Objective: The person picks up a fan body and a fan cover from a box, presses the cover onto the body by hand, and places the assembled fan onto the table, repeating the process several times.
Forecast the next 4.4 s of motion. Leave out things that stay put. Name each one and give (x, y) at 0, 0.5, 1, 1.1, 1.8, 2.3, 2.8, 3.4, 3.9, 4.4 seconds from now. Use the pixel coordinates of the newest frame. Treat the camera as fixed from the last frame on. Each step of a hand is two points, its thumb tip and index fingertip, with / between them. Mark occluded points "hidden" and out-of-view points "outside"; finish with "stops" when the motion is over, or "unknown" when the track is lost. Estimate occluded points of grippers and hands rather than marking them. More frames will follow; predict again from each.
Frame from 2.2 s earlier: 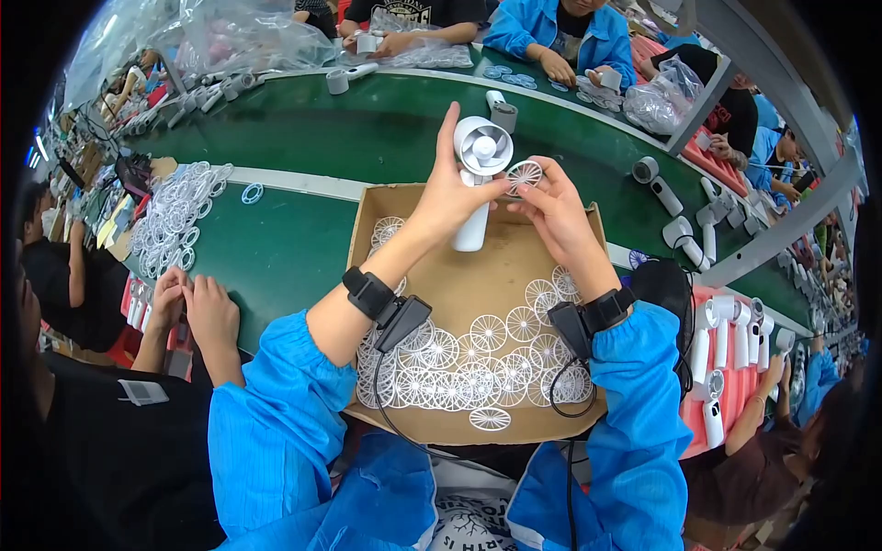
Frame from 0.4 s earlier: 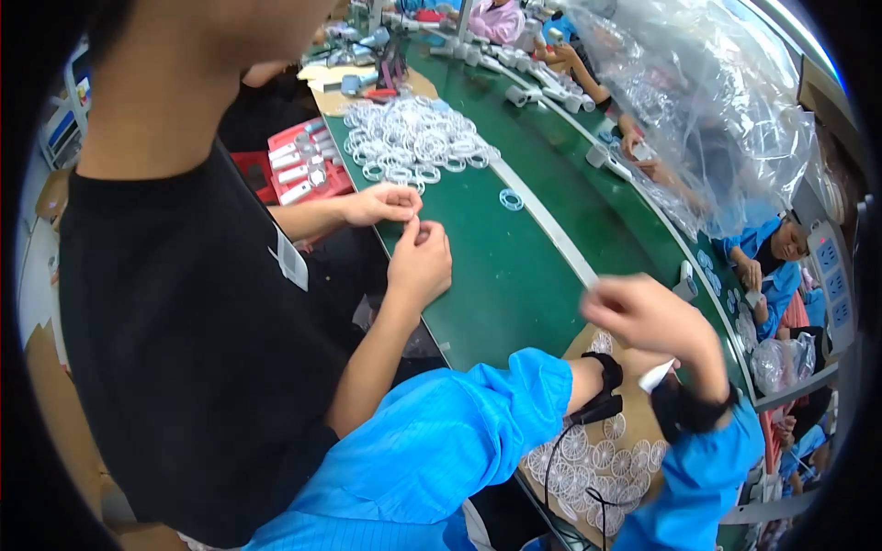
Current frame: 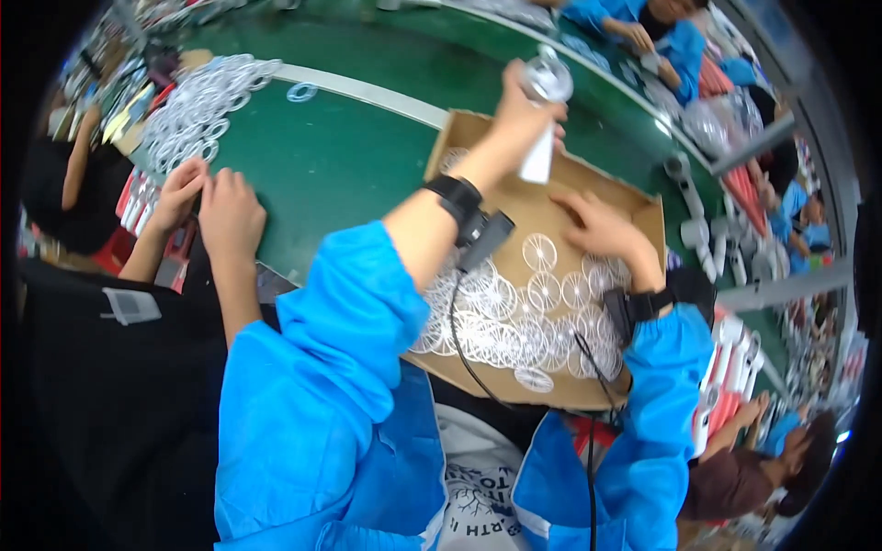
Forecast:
white handheld fan body: (543, 107) (551, 123) (604, 137) (611, 139) (602, 139) (608, 171) (616, 173) (624, 178) (639, 187) (582, 90)
white handheld fan body: (699, 245) (699, 245) (699, 245) (699, 245) (699, 245) (699, 245) (699, 245) (699, 245) (699, 245) (649, 205)
round white spoked fan cover: hidden hidden (625, 164) (621, 166) (620, 150) (623, 151) (618, 151) (618, 146) (619, 158) hidden
left hand: (568, 113)/(531, 67) (567, 115)/(536, 78) (605, 155)/(576, 64) (609, 159)/(584, 64) (607, 147)/(568, 66) (601, 166)/(583, 109) (599, 174)/(600, 109) (609, 180)/(605, 118) (623, 178)/(625, 123) (591, 137)/(595, 105)
right hand: (568, 236)/(560, 200) (538, 279)/(532, 244) (625, 164)/(631, 152) (623, 167)/(630, 155) (621, 168)/(636, 149) (613, 170)/(633, 148) (606, 174)/(623, 150) (622, 168)/(631, 141) (632, 158)/(627, 128) (661, 229)/(668, 214)

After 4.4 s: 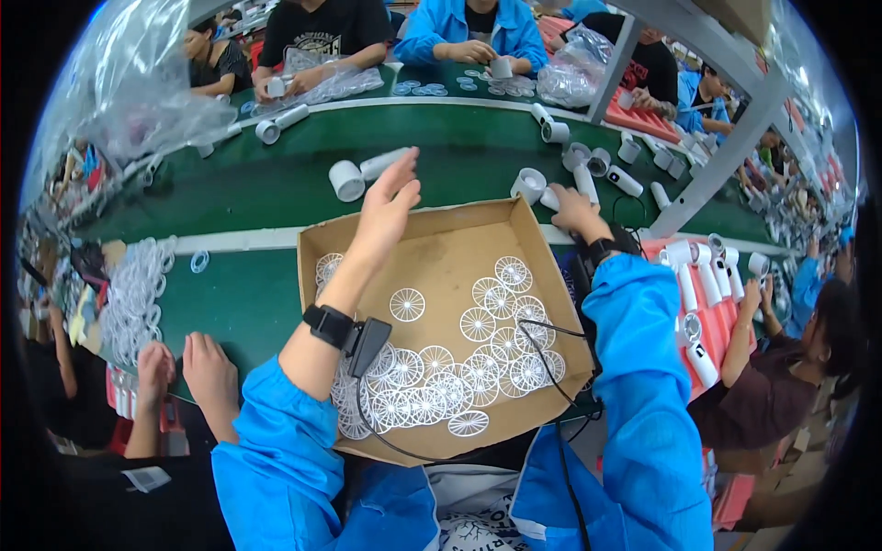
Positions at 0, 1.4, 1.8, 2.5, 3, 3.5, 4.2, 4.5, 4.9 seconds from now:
white handheld fan body: (540, 190) (389, 169) (419, 164) (402, 165) (449, 187) (443, 191) (448, 207) (369, 168) (316, 187)
white handheld fan body: (580, 169) (580, 169) (580, 169) (580, 169) (580, 169) (580, 169) (580, 169) (580, 169) (524, 160)
round white spoked fan cover: (407, 304) (446, 216) (451, 177) (443, 185) (458, 169) (455, 171) (451, 185) hidden hidden
left hand: (419, 178)/(414, 145) (400, 159)/(351, 129) (437, 182)/(373, 112) (423, 170)/(367, 115) (453, 199)/(428, 142) (456, 205)/(431, 145) (458, 200)/(446, 157) (392, 175)/(369, 146) (427, 188)/(427, 170)
right hand: (562, 205)/(562, 186) (443, 227)/(442, 206) (456, 179)/(454, 163) (460, 179)/(438, 176) (447, 197)/(459, 166) (450, 199)/(454, 168) (462, 179)/(451, 165) (505, 145)/(496, 141) (522, 193)/(538, 170)

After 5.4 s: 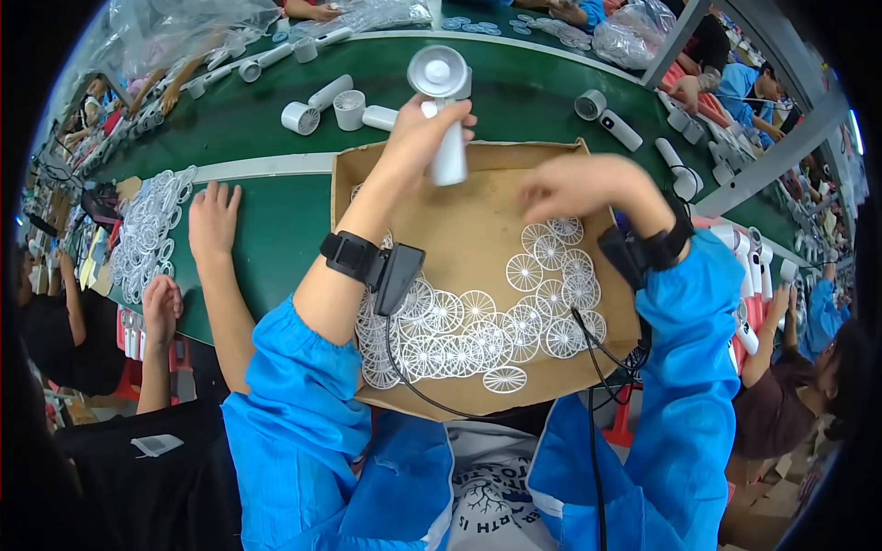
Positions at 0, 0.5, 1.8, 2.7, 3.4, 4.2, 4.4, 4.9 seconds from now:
white handheld fan body: (442, 106) (449, 118) (495, 100) (505, 138) (503, 135) (517, 139) (512, 138) (485, 109)
round white spoked fan cover: hidden (540, 248) (520, 126) (514, 112) (521, 112) (527, 113) stops
left hand: (475, 107)/(447, 92) (474, 117)/(426, 83) (506, 132)/(457, 50) (514, 150)/(494, 84) (517, 143)/(491, 77) (523, 143)/(507, 88) (520, 135)/(504, 89) (513, 126)/(451, 54)
right hand: (541, 226)/(524, 197) (540, 246)/(519, 216) (521, 124)/(512, 111) (514, 140)/(520, 107) (516, 141)/(523, 108) (524, 123)/(526, 96) (526, 122)/(519, 98) (519, 127)/(518, 111)

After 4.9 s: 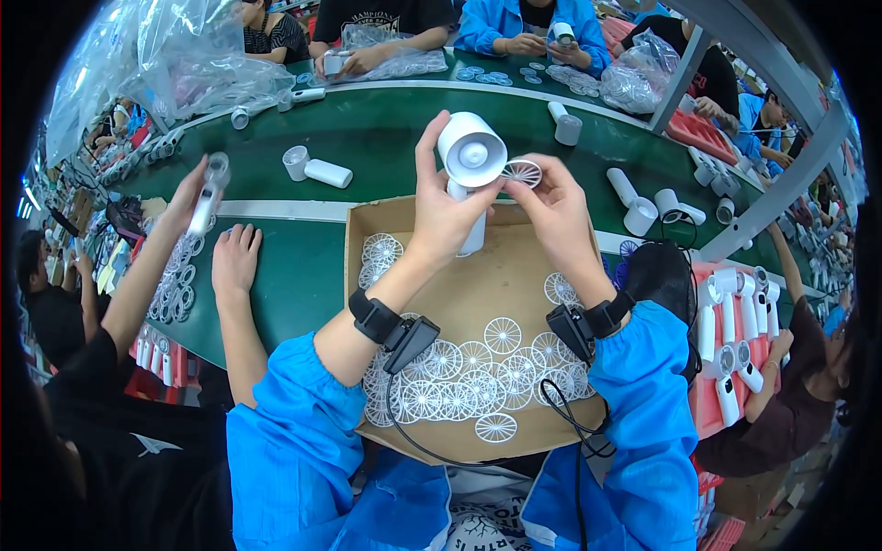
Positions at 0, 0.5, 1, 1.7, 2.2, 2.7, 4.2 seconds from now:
white handheld fan body: (469, 176) (464, 177) (492, 197) (505, 210) (501, 204) (396, 146) (396, 146)
white handheld fan body: (633, 202) (633, 202) (633, 202) (633, 202) (633, 202) (603, 180) (460, 187)
round white spoked fan cover: (520, 174) (516, 171) (508, 175) (505, 174) (480, 165) hidden hidden
round white spoked fan cover: (462, 242) (462, 242) (462, 242) (462, 242) (462, 242) (462, 242) (507, 179)
left hand: (503, 184)/(445, 115) (494, 177)/(436, 120) (505, 202)/(481, 139) (499, 196)/(491, 148) (486, 173)/(474, 149) (474, 165)/(467, 144) (490, 190)/(445, 124)
right hand: (510, 185)/(510, 168) (509, 194)/(523, 160) (501, 204)/(514, 167) (509, 188)/(504, 156) (526, 167)/(522, 149) (596, 200)/(593, 173) (500, 194)/(495, 154)

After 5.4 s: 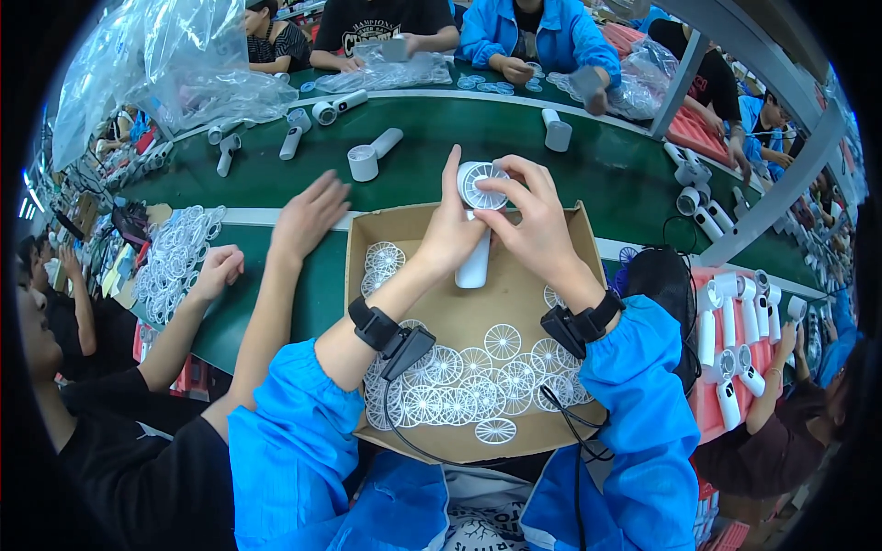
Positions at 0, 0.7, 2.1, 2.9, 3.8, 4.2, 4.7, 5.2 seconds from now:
white handheld fan body: (477, 218) (475, 223) (376, 141) stops
white handheld fan body: (699, 211) (699, 211) (688, 206) (668, 118) (409, 175) (280, 175) (249, 188) (420, 165)
round white spoked fan cover: hidden hidden hidden hidden hidden (427, 363) (430, 344) (450, 325)
left hand: (489, 213)/(455, 150) (491, 220)/(466, 160) (481, 203)/(488, 191) (528, 195)/(529, 171) (433, 158)/(424, 161) (318, 162)/(282, 146) (295, 152)/(271, 153) (436, 147)/(405, 128)
right hand: (484, 214)/(486, 187) (485, 217)/(483, 192) (689, 215)/(693, 211) (670, 139)/(669, 129) (444, 369)/(424, 350) (440, 367)/(434, 349) (437, 354)/(444, 337) (453, 333)/(456, 320)

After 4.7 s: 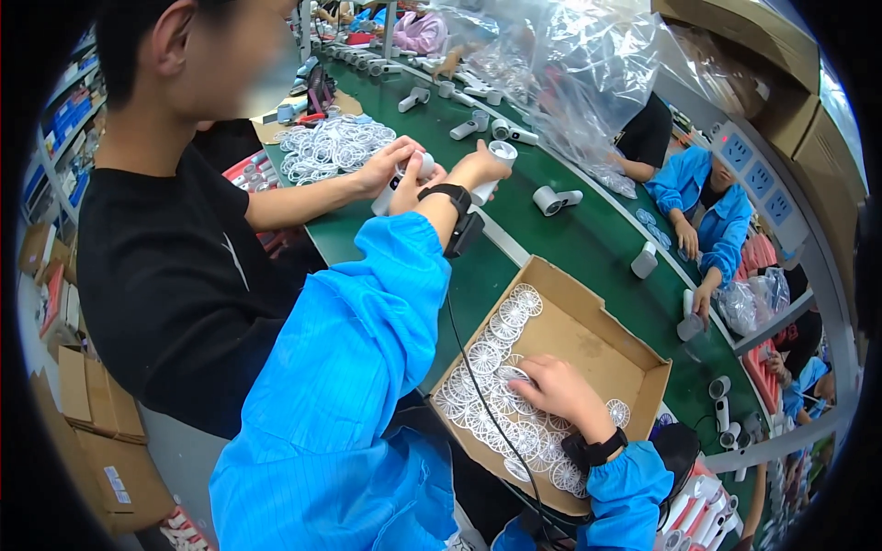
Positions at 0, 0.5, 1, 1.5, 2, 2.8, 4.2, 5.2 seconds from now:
white handheld fan body: (493, 168) (593, 250) (594, 272) (597, 274) (609, 278) (587, 258) (656, 293) (649, 290)
round white spoked fan cover: (513, 373) (532, 371) (543, 368) (552, 362) (636, 323) (401, 275) (642, 305) (642, 301)
left hand: (520, 168)/(493, 148) (612, 248)/(598, 216) (610, 275)/(598, 233) (610, 274)/(597, 232) (623, 287)/(611, 239) (392, 188)/(418, 183) (632, 299)/(626, 236) (630, 296)/(625, 235)
right hand: (514, 383)/(525, 376) (531, 378)/(537, 371) (545, 372)/(551, 369) (559, 357)/(566, 358) (631, 323)/(640, 298) (387, 268)/(396, 225) (645, 310)/(650, 303) (625, 314)/(648, 294)

